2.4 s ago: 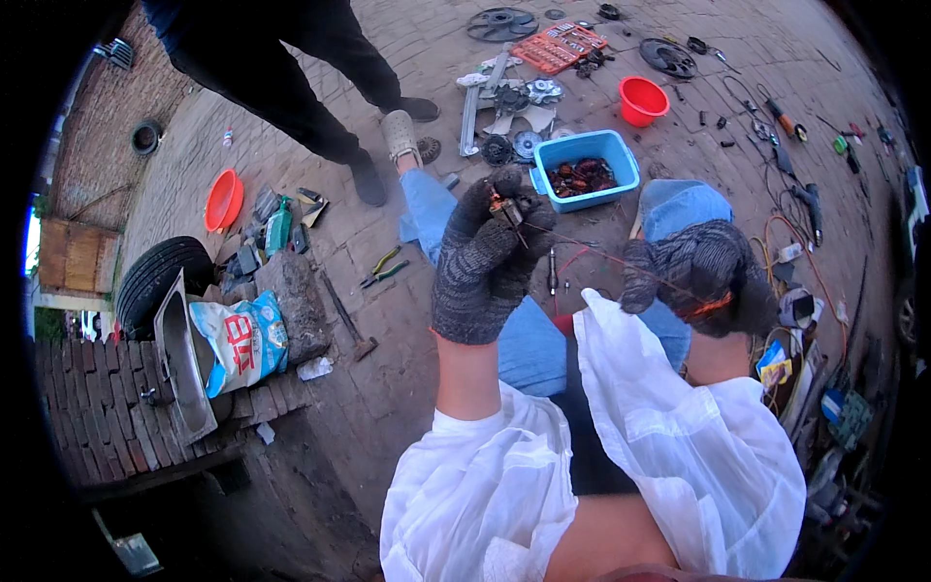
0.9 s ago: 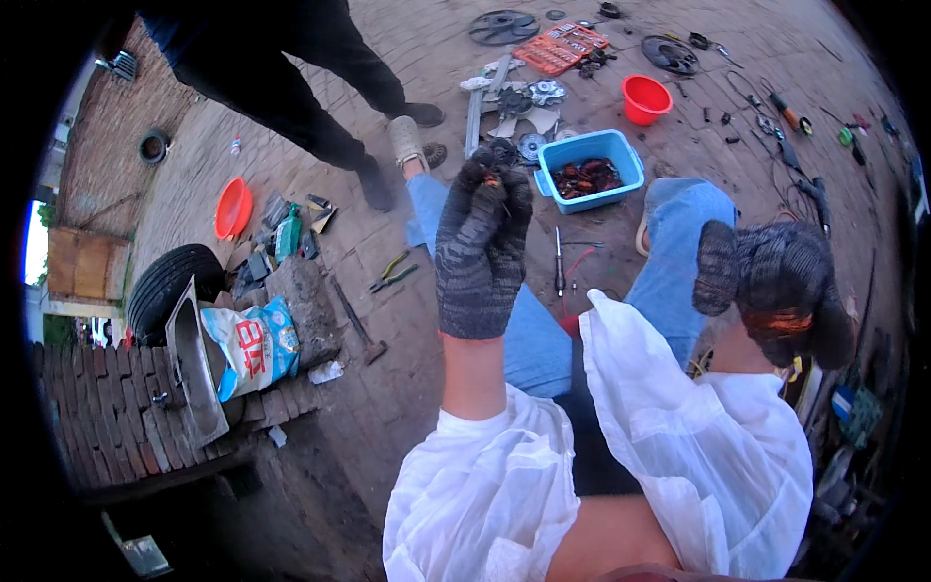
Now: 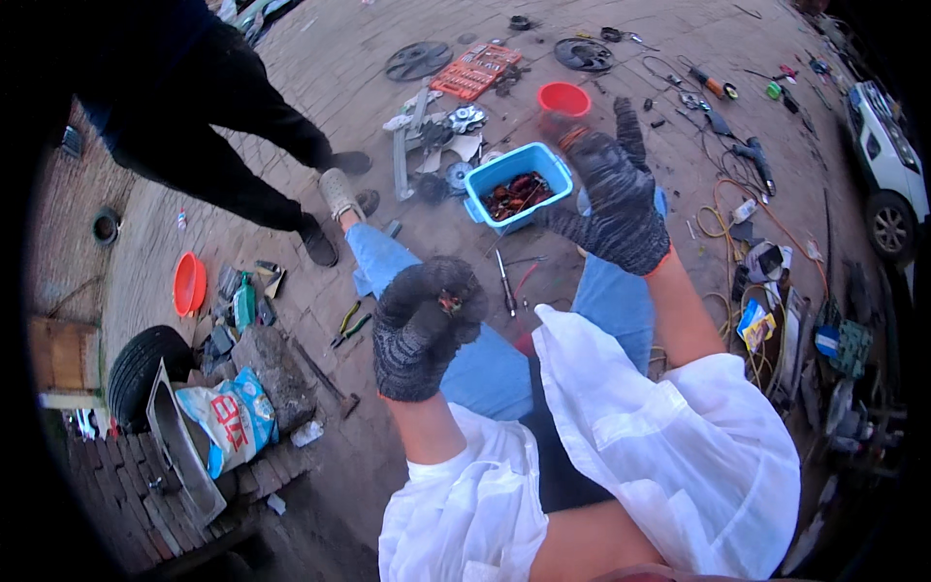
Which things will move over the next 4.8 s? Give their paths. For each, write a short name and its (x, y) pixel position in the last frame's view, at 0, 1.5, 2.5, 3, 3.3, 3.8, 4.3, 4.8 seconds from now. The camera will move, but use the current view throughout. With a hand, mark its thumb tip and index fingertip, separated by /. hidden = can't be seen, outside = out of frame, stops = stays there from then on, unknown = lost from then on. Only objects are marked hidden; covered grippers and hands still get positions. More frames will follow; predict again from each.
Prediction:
small motor armature: (451, 301) (475, 283) (452, 260) (434, 263) (453, 269) (384, 259) (428, 276) (456, 253)
coil of copper wire: (573, 137) (570, 246) (637, 261) (629, 195) (590, 113) (641, 361) (507, 177) (541, 260)
left hand: (431, 323)/(443, 274) (468, 306)/(458, 245) (455, 277)/(426, 236) (431, 282)/(415, 236) (445, 284)/(424, 244) (378, 280)/(363, 247) (429, 295)/(397, 256) (451, 266)/(443, 230)
right hand: (549, 204)/(560, 142) (575, 253)/(560, 240) (623, 273)/(643, 250) (704, 185)/(641, 175) (707, 103)/(655, 93) (690, 369)/(638, 368) (507, 235)/(499, 189) (573, 253)/(541, 234)

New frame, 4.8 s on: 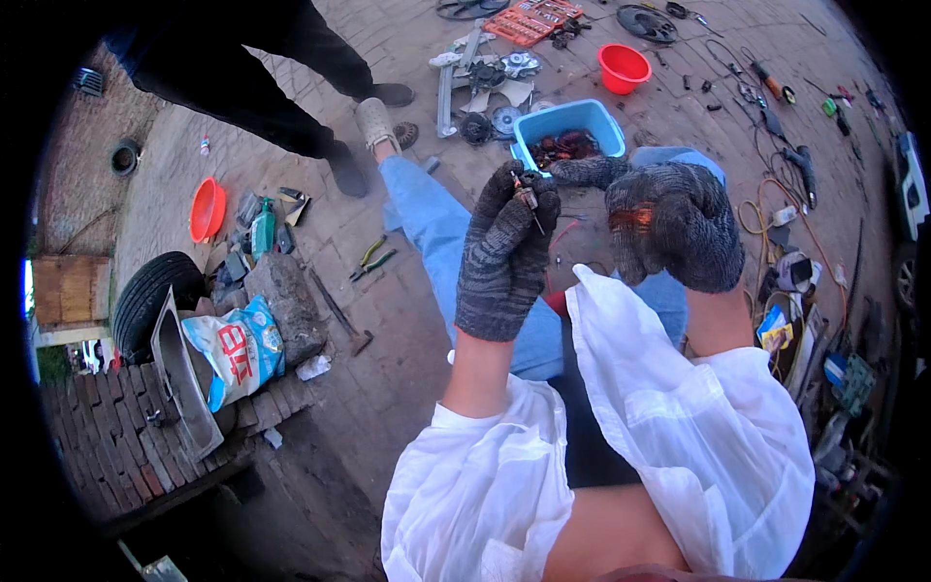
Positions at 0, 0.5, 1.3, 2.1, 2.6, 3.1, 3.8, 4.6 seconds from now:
small motor armature: (525, 194) (544, 205) (549, 212) (530, 207) (503, 195) (482, 185) (554, 212) (567, 237)
coil of copper wire: (631, 218) (674, 156) (710, 134) (563, 198) (618, 178) (669, 161) (637, 176) (607, 206)
left hand: (519, 206)/(513, 167) (537, 220)/(522, 173) (528, 227)/(531, 178) (548, 228)/(503, 184) (562, 241)/(559, 203) (478, 203)/(461, 169) (555, 230)/(531, 173) (579, 259)/(523, 183)
right hand: (668, 219)/(635, 191) (719, 190)/(683, 149) (759, 223)/(711, 143) (559, 220)/(577, 198) (574, 240)/(578, 234) (694, 193)/(670, 168) (635, 201)/(606, 186) (619, 229)/(598, 199)

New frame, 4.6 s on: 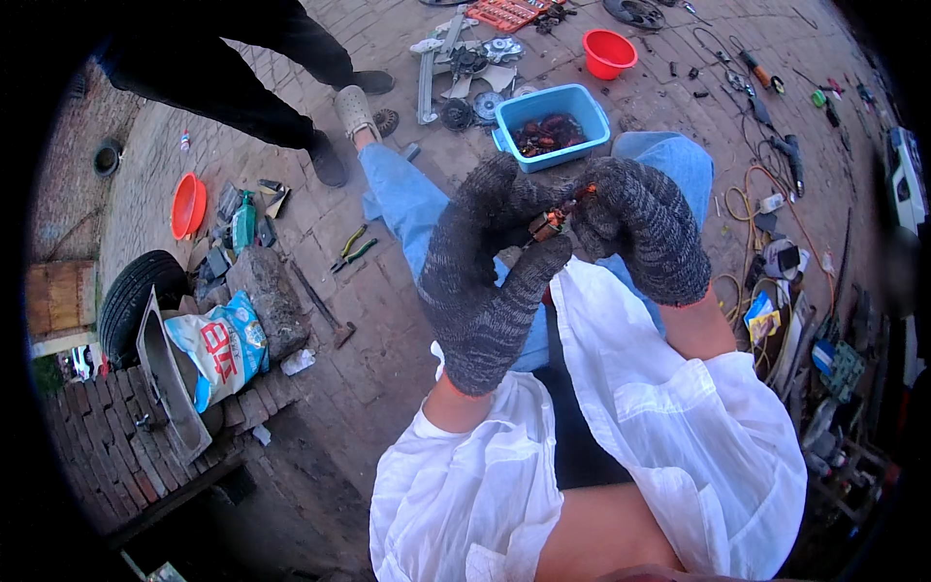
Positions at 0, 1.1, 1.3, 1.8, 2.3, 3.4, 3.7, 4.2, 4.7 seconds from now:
small motor armature: (548, 224) (546, 229) (550, 230) (558, 231) (544, 231) (458, 209) (455, 204) (426, 239) (430, 252)
coil of copper wire: (591, 191) (593, 188) (593, 184) (583, 191) (579, 191) (523, 170) (526, 169) (513, 197) (514, 196)
left hand: (562, 247)/(499, 167) (549, 256)/(483, 181) (550, 258)/(485, 181) (536, 257)/(465, 189) (500, 239)/(452, 170) (435, 224)/(426, 191) (433, 217)/(430, 185) (447, 251)/(427, 189) (392, 242)/(413, 202)
right hand: (604, 215)/(581, 183) (575, 230)/(579, 185) (581, 221)/(578, 178) (595, 215)/(574, 186) (580, 207)/(560, 191) (515, 199)/(500, 192) (515, 198)/(503, 190) (507, 228)/(489, 206) (499, 237)/(484, 209)

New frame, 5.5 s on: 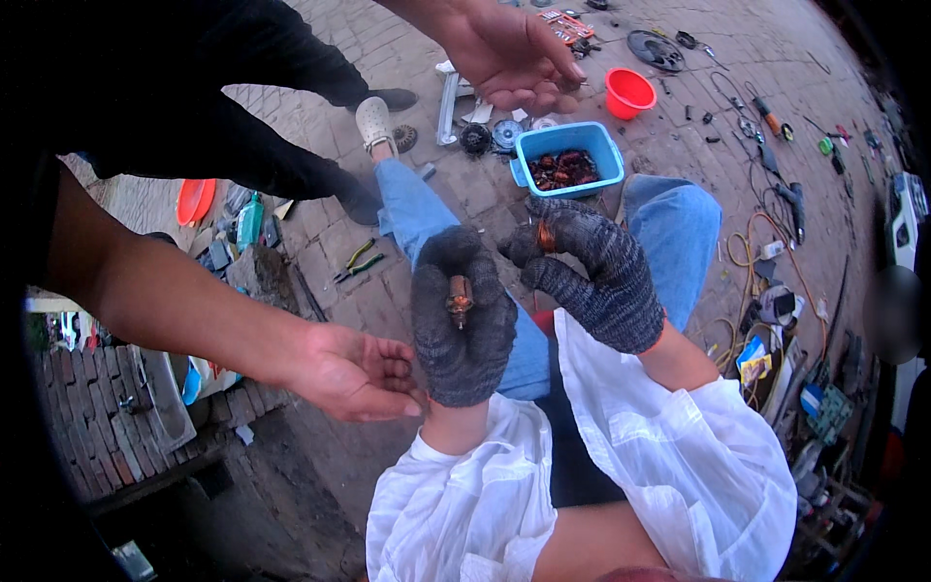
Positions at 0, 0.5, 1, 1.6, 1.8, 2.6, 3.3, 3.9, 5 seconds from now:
small motor armature: (460, 295) (460, 297) (440, 288) (440, 232) (482, 252) (567, 275) (581, 262) (569, 265) (532, 248)
coil of copper wire: (545, 236) (552, 236) (547, 249) (556, 257) (573, 243) (627, 226) (614, 213) (610, 225) (628, 205)
left hand: (418, 277)/(451, 238) (404, 278)/(446, 231) (395, 267)/(431, 223) (416, 251)/(419, 220) (470, 271)/(458, 226) (559, 310)/(503, 250) (559, 310)/(501, 272) (545, 284)/(478, 237) (524, 268)/(512, 221)
right hand: (528, 281)/(523, 248) (530, 281)/(525, 245) (527, 285)/(509, 256) (532, 295)/(519, 257) (556, 270)/(540, 244) (596, 271)/(589, 238) (591, 253)/(584, 214) (589, 257)/(579, 235) (594, 237)/(587, 211)

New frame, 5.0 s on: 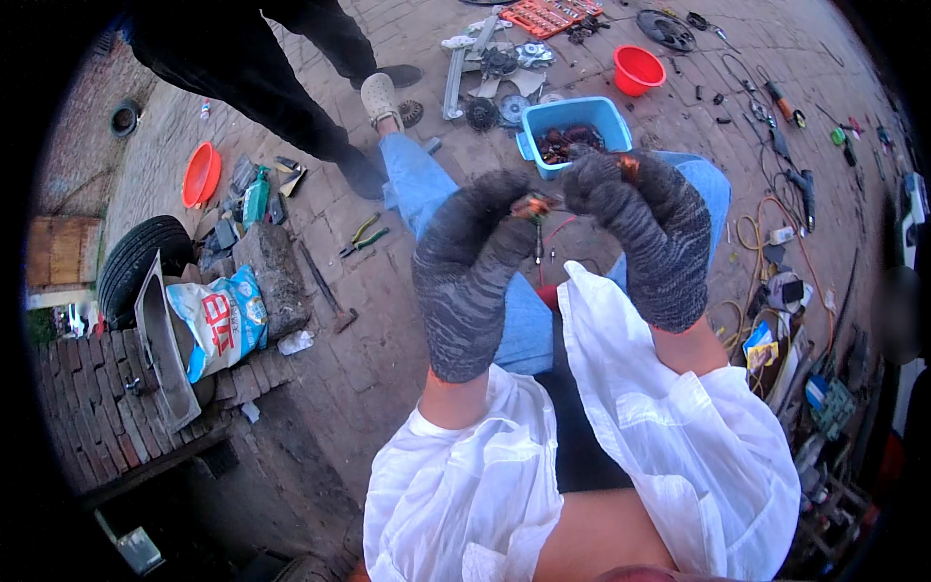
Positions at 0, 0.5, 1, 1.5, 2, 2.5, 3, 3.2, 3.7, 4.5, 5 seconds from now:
small motor armature: (529, 208) (499, 191) (508, 192) (514, 191) (512, 184) (520, 176) hidden hidden hidden (564, 210) (553, 165)
coil of copper wire: (628, 166) (594, 172) (558, 206) (547, 223) (543, 212) (561, 200) (581, 204) (579, 205) (585, 201) (716, 148) (612, 157)
left hand: (520, 227)/(509, 181) (493, 212)/(472, 171) (500, 209)/(489, 168) (500, 203)/(502, 160) (502, 200)/(502, 153) (511, 191)/(508, 151) (554, 214)/(556, 172) (557, 208)/(559, 180) (566, 194)/(570, 164) (568, 228)/(567, 197) (526, 182)/(541, 150)
right hand: (593, 197)/(587, 172) (565, 198)/(556, 178) (575, 212)/(553, 177) (563, 242)/(529, 221) (550, 238)/(520, 234) (559, 230)/(536, 222) (577, 232)/(556, 217) (579, 236)/(557, 217) (583, 229)/(560, 214) (701, 171)/(667, 144) (614, 182)/(587, 168)

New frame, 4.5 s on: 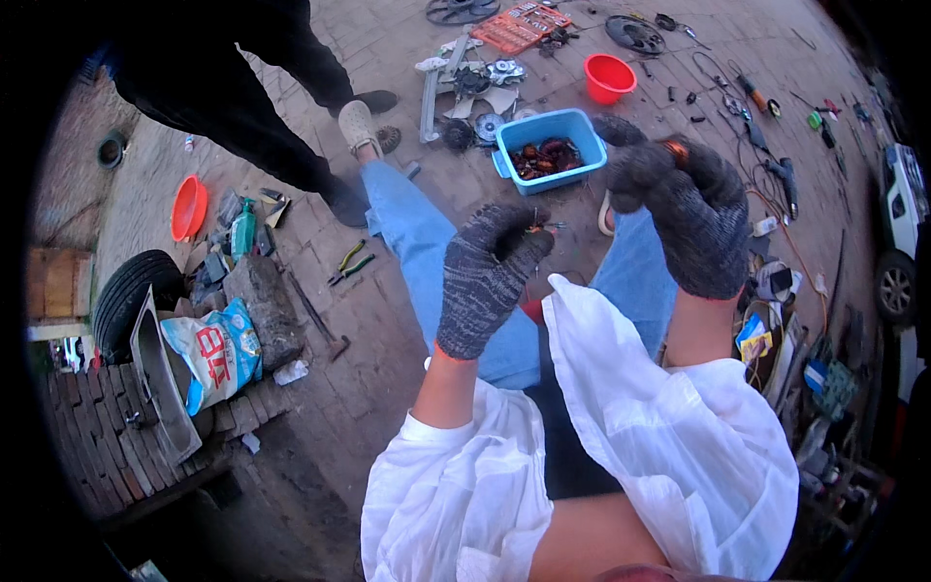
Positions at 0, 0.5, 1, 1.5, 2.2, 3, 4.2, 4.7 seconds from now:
small motor armature: (535, 227) (518, 185) hidden hidden hidden hidden hidden (588, 223)
coil of copper wire: (676, 151) (577, 171) (568, 197) (564, 194) (563, 199) (564, 223) (627, 191) (686, 143)
left hand: (541, 244)/(538, 214) (494, 204)/(505, 172) (504, 184)/(525, 154) (503, 177)/(535, 150) (531, 204)/(542, 172) (545, 188)/(549, 161) (586, 233)/(588, 207) (584, 239)/(586, 205)
right hand: (663, 177)/(628, 153) (580, 196)/(553, 184) (576, 218)/(552, 188) (570, 215)/(544, 200) (568, 235)/(543, 207) (573, 232)/(550, 204) (627, 224)/(609, 199) (674, 174)/(652, 156)

